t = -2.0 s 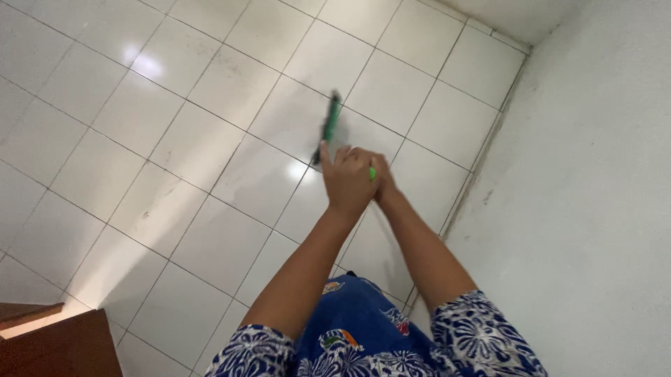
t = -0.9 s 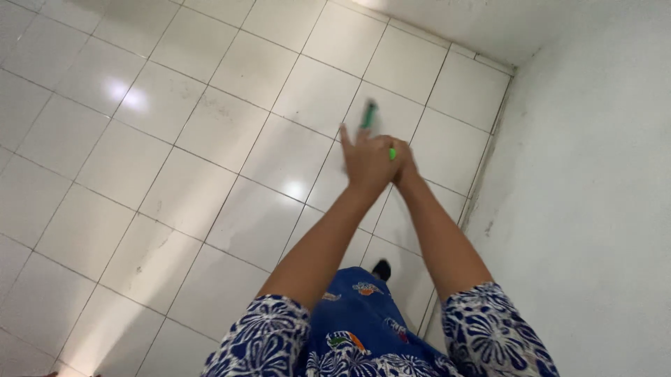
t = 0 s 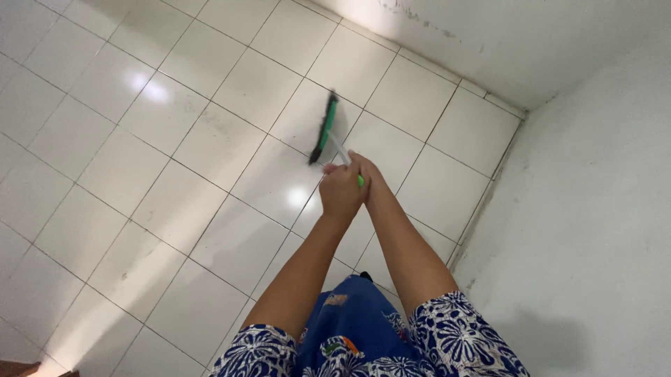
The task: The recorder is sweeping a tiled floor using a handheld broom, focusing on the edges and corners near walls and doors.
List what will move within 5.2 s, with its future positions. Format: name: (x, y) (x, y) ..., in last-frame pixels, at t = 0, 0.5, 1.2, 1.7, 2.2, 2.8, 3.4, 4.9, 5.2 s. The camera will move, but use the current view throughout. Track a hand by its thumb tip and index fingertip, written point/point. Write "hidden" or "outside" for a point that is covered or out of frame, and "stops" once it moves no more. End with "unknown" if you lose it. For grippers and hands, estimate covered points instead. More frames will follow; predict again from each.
green broom with black bristles: (330, 134) (419, 142) (366, 79) (367, 99) (314, 66) (227, 146) (270, 153) (243, 13) (286, 15)
left hand: (365, 170)/(356, 169) (390, 160)/(386, 162) (372, 127)/(366, 126) (367, 111)/(361, 112) (340, 87)/(332, 89) (241, 156)/(242, 162) (245, 171)/(249, 172) (268, 36)/(263, 40) (269, 32)/(271, 36)
right hand: (351, 151)/(333, 164) (388, 157)/(385, 162) (368, 123)/(363, 128) (357, 125)/(352, 129) (325, 101)/(328, 107) (246, 180)/(247, 177) (275, 195)/(273, 185) (269, 51)/(271, 59) (293, 73)/(290, 69)

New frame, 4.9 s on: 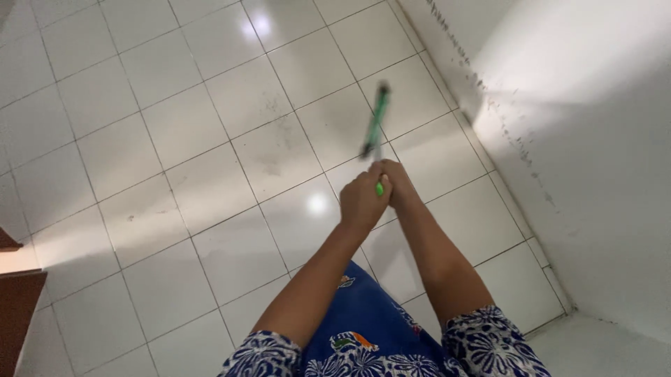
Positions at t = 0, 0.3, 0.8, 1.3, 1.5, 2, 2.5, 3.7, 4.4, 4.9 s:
green broom with black bristles: (376, 128) (415, 134) (285, 114) (387, 42) (353, 66) (278, 68) (269, 143) (213, 118) (248, 91) outside
left hand: (385, 177)/(378, 171) (389, 160)/(388, 157) (324, 126)/(312, 122) (374, 68)/(371, 69) (353, 76)/(350, 77) (330, 89)/(320, 91) (284, 155)/(280, 155) (270, 143)/(264, 144) (302, 96)/(293, 101) (336, 26)/(334, 26)
right hand: (377, 165)/(373, 171) (386, 174)/(385, 167) (305, 149)/(309, 145) (373, 101)/(369, 97) (347, 110)/(347, 112) (311, 113)/(316, 113) (280, 159)/(280, 167) (256, 147)/(257, 148) (282, 98)/(282, 99) (330, 59)/(333, 60)

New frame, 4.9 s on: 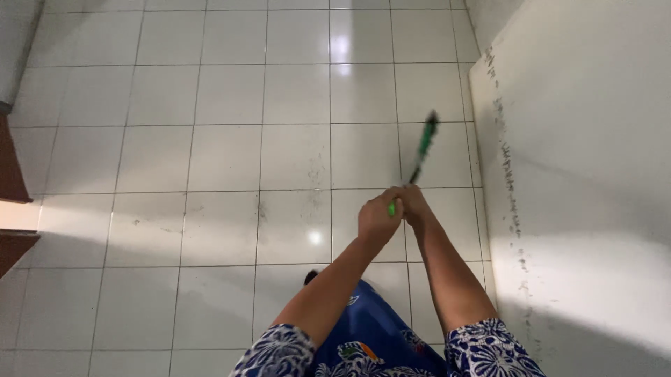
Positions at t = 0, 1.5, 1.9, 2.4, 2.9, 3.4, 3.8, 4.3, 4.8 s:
green broom with black bristles: (423, 153) (418, 71) (318, 66) (398, 9) (280, 33) outside outside outside outside
left hand: (401, 201)/(398, 194) (411, 87)/(406, 90) (373, 70)/(365, 76) (406, 37)/(397, 38) (355, 33)/(337, 34) outside outside outside outside
right hand: (383, 200)/(386, 200) (396, 118)/(393, 116) (354, 87)/(356, 88) (385, 69)/(389, 71) (330, 59)/(334, 62) outside (392, 0)/outside outside (340, 4)/(341, 14)

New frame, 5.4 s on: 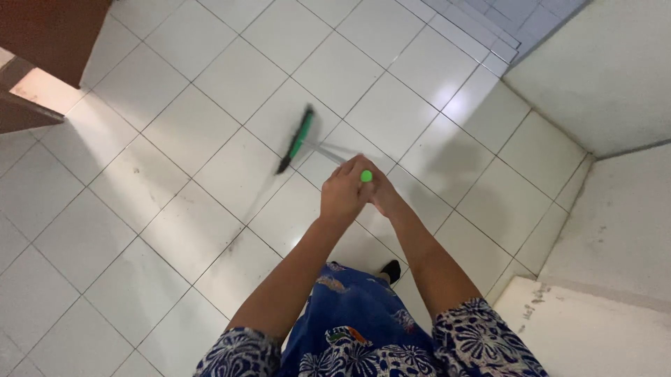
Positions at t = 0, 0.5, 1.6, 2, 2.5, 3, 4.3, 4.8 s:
green broom with black bristles: (302, 140) (355, 180) (419, 112) (392, 81) (438, 95) (327, 66) (465, 49) outside
left hand: (368, 184)/(368, 165) (351, 194)/(350, 191) (428, 142)/(421, 142) (461, 102)/(449, 99) (449, 101)/(444, 104) (388, 78)/(379, 67) (454, 56)/(454, 62) (437, 13)/(427, 10)
right hand: (357, 164)/(347, 164) (329, 208)/(330, 195) (404, 148)/(400, 145) (414, 121)/(411, 111) (413, 130)/(414, 124) (357, 105)/(359, 99) (431, 88)/(432, 82) (406, 26)/(404, 27)

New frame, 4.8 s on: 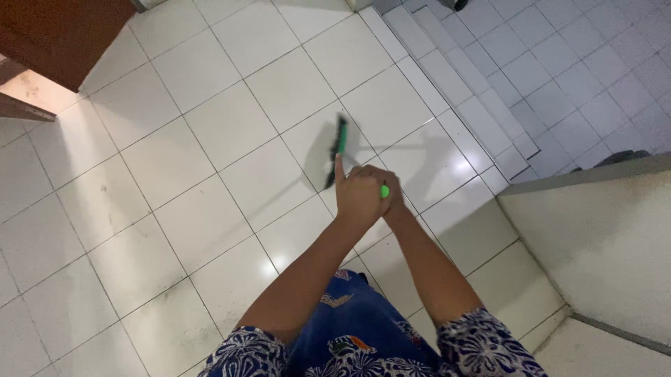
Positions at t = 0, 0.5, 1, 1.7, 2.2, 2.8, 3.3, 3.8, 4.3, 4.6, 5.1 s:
green broom with black bristles: (340, 149) (494, 146) (328, 81) (336, 64) outside (289, 32) outside outside outside outside outside
left hand: (385, 195)/(377, 186) (472, 164)/(470, 164) (364, 120)/(351, 120) (329, 66)/(325, 67) (338, 4)/outside (289, 31)/(289, 32) outside outside outside outside outside
right hand: (361, 184)/(359, 183) (454, 173)/(459, 165) (340, 128)/(343, 126) (328, 95)/(330, 88) (316, 20)/(312, 20) (283, 63)/(283, 57) outside (291, 14)/(288, 5) outside outside outside

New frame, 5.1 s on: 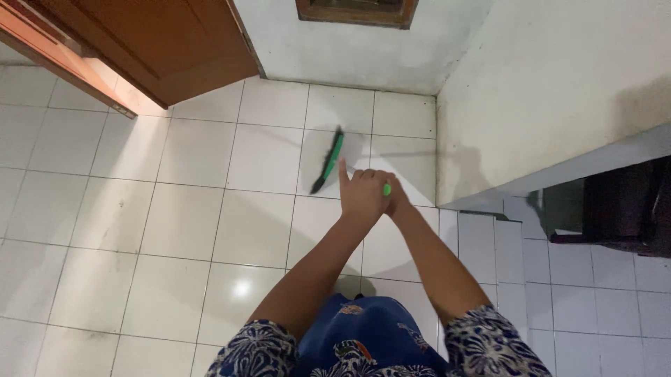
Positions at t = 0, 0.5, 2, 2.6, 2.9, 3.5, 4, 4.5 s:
green broom with black bristles: (331, 161) (403, 161) (419, 72) (416, 70) (446, 79) (452, 70) (383, 78) (410, 89)
left hand: (387, 185)/(384, 179) (376, 176)/(376, 174) (416, 76)/(414, 81) (453, 70)/(440, 75) (453, 83)/(442, 83) (447, 77)/(443, 78) (407, 93)/(401, 93) (394, 98)/(393, 99)
right hand: (359, 194)/(361, 187) (376, 187)/(374, 179) (399, 115)/(401, 107) (423, 107)/(423, 94) (433, 116)/(434, 106) (430, 109)/(430, 100) (393, 123)/(390, 114) (395, 129)/(393, 126)

